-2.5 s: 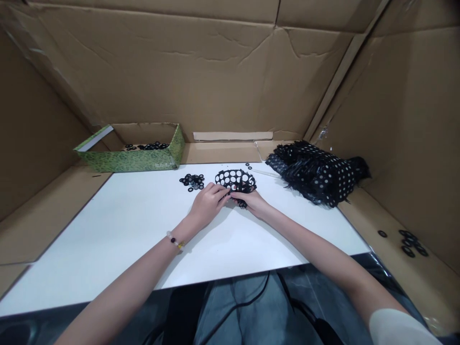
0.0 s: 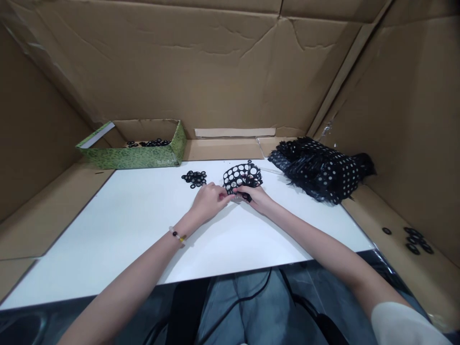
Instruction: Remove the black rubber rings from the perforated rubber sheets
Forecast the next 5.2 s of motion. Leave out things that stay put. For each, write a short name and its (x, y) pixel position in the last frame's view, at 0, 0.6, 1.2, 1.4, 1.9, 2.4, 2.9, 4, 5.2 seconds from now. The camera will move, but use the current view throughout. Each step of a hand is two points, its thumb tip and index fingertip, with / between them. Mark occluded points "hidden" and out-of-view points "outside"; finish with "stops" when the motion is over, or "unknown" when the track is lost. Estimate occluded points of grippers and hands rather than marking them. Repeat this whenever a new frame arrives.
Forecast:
black rubber lattice with large open holes: (241, 179) (240, 179) (241, 183) (233, 180) (259, 141) (201, 109) (209, 150) (220, 148) (220, 148)
left hand: (234, 195)/(226, 202) (202, 173)/(207, 178) (222, 179)/(225, 185) (222, 183)/(214, 180) (220, 181)/(218, 170) (236, 208)/(237, 194) (235, 209)/(236, 194) (233, 201)/(236, 190) (237, 193)/(246, 185)
right hand: (237, 189)/(239, 185) (239, 190)/(241, 183) (242, 178)/(235, 176) (243, 179)/(239, 174) (271, 127)/(269, 130) (219, 102)/(218, 107) (235, 145)/(236, 147) (303, 142)/(308, 139) (252, 187)/(242, 168)

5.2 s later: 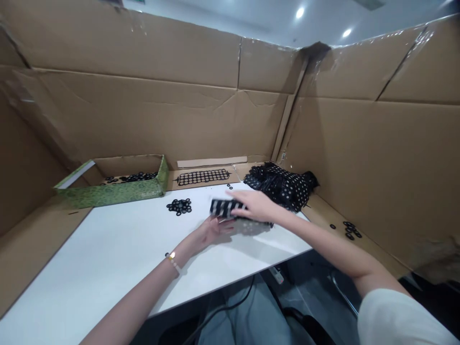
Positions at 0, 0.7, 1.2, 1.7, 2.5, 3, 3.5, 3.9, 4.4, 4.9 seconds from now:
black perforated rubber sheet with rings: (237, 210) (211, 221) (145, 251) (18, 309) stops
black perforated rubber sheet with rings: hidden hidden (290, 171) (255, 181) (208, 250) (180, 255) stops
small black rubber ring: (231, 188) (231, 188) (231, 188) (231, 188) (231, 188) (231, 188) (204, 196) hidden hidden hidden
left hand: (222, 215)/(229, 207) (190, 217)/(194, 212) unknown
right hand: (233, 207)/(224, 193) (280, 173)/(282, 171) (290, 164)/(288, 166) (259, 168)/(257, 174) (230, 209)/(226, 206) (239, 194)/(239, 192) (205, 195)/(206, 195) (222, 186)/(224, 182) (200, 192)/(199, 185) (248, 198)/(247, 199)

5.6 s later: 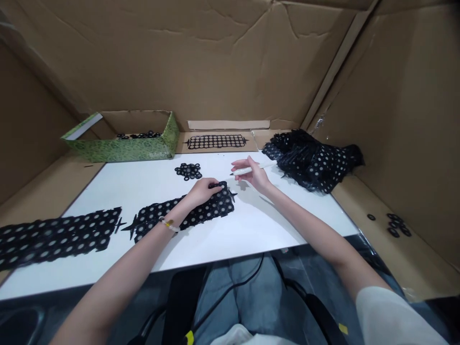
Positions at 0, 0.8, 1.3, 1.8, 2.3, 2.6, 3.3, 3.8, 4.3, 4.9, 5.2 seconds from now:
black perforated rubber sheet with rings: (187, 211) (187, 212) (187, 213) (187, 212) (188, 211) (188, 211) (187, 210) (189, 210) (198, 204) stops
white pen-shaped tool: (245, 171) (244, 177) (242, 181) (243, 181) (250, 173) (250, 173) (243, 180) (243, 181) (252, 169) (242, 180) (240, 182)
left hand: (223, 187)/(220, 189) (226, 187)/(226, 189) (224, 188)/(225, 189) (225, 188)/(226, 189) (225, 184)/(222, 187) (227, 192)/(222, 186) (225, 191)/(221, 179) (223, 189)/(220, 177) (224, 183)/(222, 185) (224, 185)/(226, 185) (225, 186)/(226, 186)
right hand: (243, 157)/(233, 168) (228, 179)/(231, 184) (227, 181)/(231, 188) (226, 180)/(231, 188) (226, 175)/(233, 181) (226, 178)/(233, 183) (226, 181)/(231, 188) (228, 179)/(232, 186) (234, 168)/(240, 175) (229, 177)/(234, 184) (228, 178)/(233, 185)

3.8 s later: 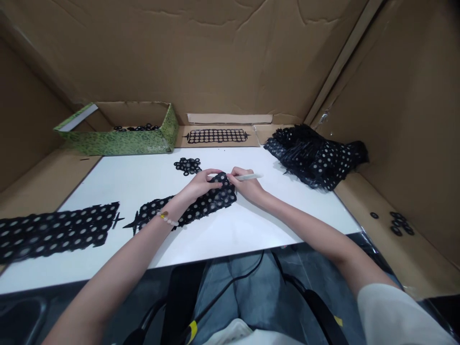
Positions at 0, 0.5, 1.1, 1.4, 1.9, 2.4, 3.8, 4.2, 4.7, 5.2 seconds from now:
black perforated rubber sheet with rings: (188, 206) (198, 200) (199, 200) (199, 201) (199, 201) (198, 200) (203, 201) stops
white pen-shaped tool: (247, 177) (258, 164) (250, 176) (247, 178) (250, 175) (255, 171) (251, 172) (250, 174) (246, 178) (253, 172)
left hand: (223, 185)/(221, 173) (224, 179)/(222, 181) (225, 181)/(226, 181) (225, 182)/(227, 182) (225, 181)/(225, 182) (226, 185)/(222, 173) (226, 183)/(224, 183) (225, 181)/(224, 183) (226, 184)/(225, 183) (227, 187)/(221, 187)
right hand: (228, 175)/(233, 182) (236, 163)/(241, 171) (230, 173)/(235, 180) stops

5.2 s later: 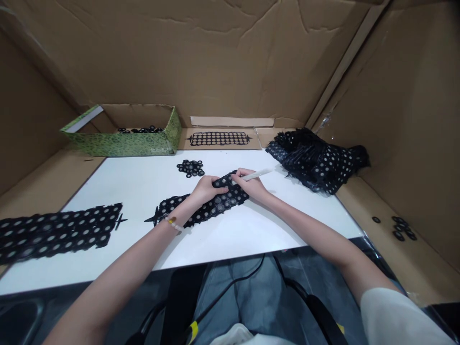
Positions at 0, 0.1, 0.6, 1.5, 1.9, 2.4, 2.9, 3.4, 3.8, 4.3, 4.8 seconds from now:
white pen-shaped tool: (256, 174) (256, 174) (248, 184) (255, 173) (253, 174) (250, 178) (254, 176) (257, 171) (254, 172) (245, 182) (253, 173)
left hand: (229, 189)/(224, 189) (229, 189)/(225, 189) (228, 187)/(223, 177) (228, 185)/(226, 185) (226, 186)/(227, 182) (227, 187)/(221, 174) (230, 192)/(224, 188) (229, 186)/(225, 186) (228, 188)/(228, 180) (227, 185)/(224, 171) (223, 183)/(219, 180)

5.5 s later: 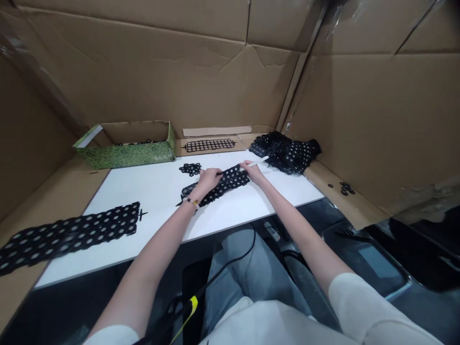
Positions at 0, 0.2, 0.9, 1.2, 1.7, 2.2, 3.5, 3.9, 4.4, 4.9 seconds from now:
white pen-shaped tool: (256, 162) (255, 163) (254, 161) (240, 165) (240, 168) (237, 171) (239, 170) (237, 173) (243, 164) (242, 167)
right hand: (241, 165)/(244, 170) (240, 165)/(242, 171) (237, 160)/(239, 167) (225, 167)/(227, 173) (225, 169)/(229, 175) (224, 170)/(229, 176) (226, 174)/(230, 179) (223, 175)/(228, 180) (229, 168)/(233, 174) (227, 169)/(231, 175)

